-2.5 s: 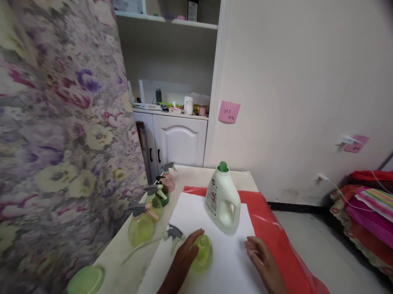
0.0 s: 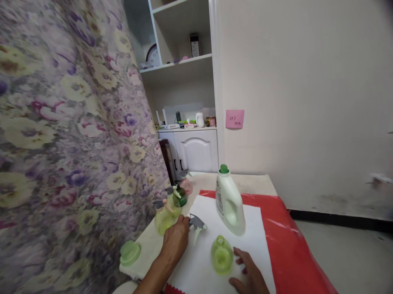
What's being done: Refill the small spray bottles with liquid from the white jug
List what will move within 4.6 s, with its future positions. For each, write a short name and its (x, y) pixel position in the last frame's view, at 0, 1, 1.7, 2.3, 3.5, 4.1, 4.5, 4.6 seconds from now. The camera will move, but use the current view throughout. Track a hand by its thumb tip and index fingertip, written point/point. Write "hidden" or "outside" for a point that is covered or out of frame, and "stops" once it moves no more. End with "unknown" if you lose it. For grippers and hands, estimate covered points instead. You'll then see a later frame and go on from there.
round yellow-green spray bottle: (222, 255) (222, 255) (222, 255) (222, 255) (222, 261) (222, 261) (217, 261) (217, 262)
gray spray head with pale green trigger: (196, 222) (211, 207) (218, 228) (219, 231) (223, 235) (223, 237) (220, 233) (220, 234)
left hand: (187, 228)/(192, 225) (215, 215)/(213, 206) (223, 237)/(221, 228) (223, 241)/(221, 234) (224, 243)/(224, 235) (222, 248)/(224, 235) (214, 261)/(210, 243) (211, 265)/(209, 251)
right hand: (238, 283)/(233, 250) (240, 279)/(234, 250) (241, 277)/(234, 251) (240, 277)/(233, 254) (227, 243)/(222, 232) (224, 245)/(223, 241) (220, 241)/(226, 242) (220, 241)/(226, 240)

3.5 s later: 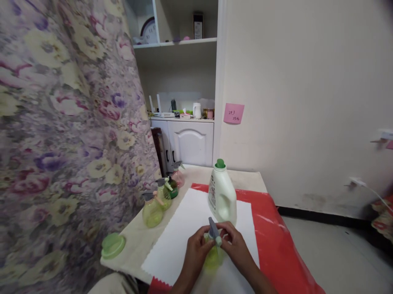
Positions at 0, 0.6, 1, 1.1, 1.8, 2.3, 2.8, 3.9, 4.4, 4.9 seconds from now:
round yellow-green spray bottle: (212, 256) (212, 256) (206, 256) (205, 256) (211, 250) (212, 248) (213, 247) (216, 249) (215, 250) (218, 252)
left hand: (215, 238)/(215, 230) (213, 244)/(215, 230) (203, 255)/(200, 238) (200, 260)/(198, 246) (210, 247)/(208, 235) (209, 243)/(208, 234) (213, 235)/(211, 231) (212, 244)/(212, 227) (215, 237)/(215, 228) (215, 238)/(216, 227)
right hand: (218, 238)/(214, 227) (215, 240)/(214, 237) (211, 237)/(217, 237) (211, 236)/(217, 235) (211, 235)/(216, 236) (210, 238)/(217, 237) (212, 242)/(216, 237) (211, 235)/(214, 235) (215, 253)/(219, 233) (208, 254)/(217, 233)

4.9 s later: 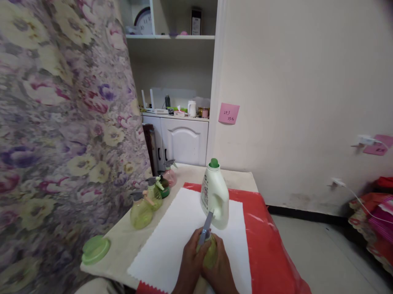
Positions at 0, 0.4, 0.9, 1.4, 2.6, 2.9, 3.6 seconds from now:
round yellow-green spray bottle: (209, 254) (215, 264) (214, 282) hidden (215, 282) (214, 281) (215, 253)
gray spray head with pale green trigger: (206, 227) (205, 229) (208, 233) (211, 235) (214, 233) (211, 234) (219, 228)
left hand: (208, 239)/(208, 228) (213, 241)/(213, 235) (212, 251)/(219, 240) (216, 250)/(222, 245) (214, 248)/(219, 242) (210, 248)/(217, 240) (194, 243)/(196, 233)
right hand: (200, 256)/(209, 234) (207, 275)/(217, 240) outside/(211, 246) unknown

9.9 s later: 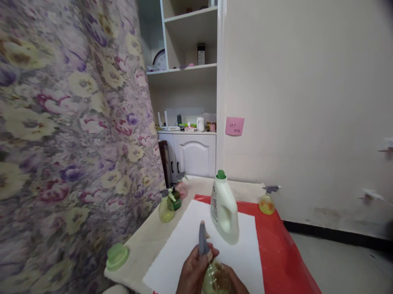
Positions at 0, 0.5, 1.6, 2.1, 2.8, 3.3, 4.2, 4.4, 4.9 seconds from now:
ribbed yellow-green spray bottle: hidden (218, 279) (217, 283) (214, 282) (214, 276) (209, 267) (201, 253) (195, 249) (196, 252)
gray spray head with peach trigger: (203, 238) (200, 240) (204, 236) (184, 227) (176, 219) (181, 227) stops
left hand: (206, 255)/(211, 248) (211, 251)/(215, 249) (208, 251)/(209, 249) (190, 235)/(190, 229) (173, 225)/(172, 218) (173, 232)/(180, 223) (170, 246)/(177, 233) stops

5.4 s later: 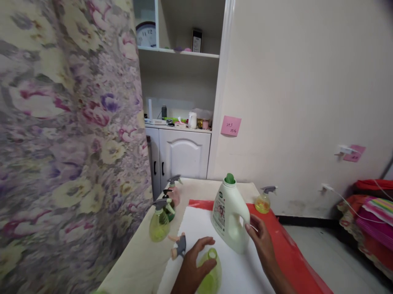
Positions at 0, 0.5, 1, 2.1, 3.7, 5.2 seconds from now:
white detergent jug with green spout: (230, 215) (230, 212) (232, 214) (264, 265) hidden (268, 263)
right hand: (247, 224)/(249, 216) (239, 211)/(242, 226) (242, 205)/(246, 222) (279, 286)/(284, 280) unknown

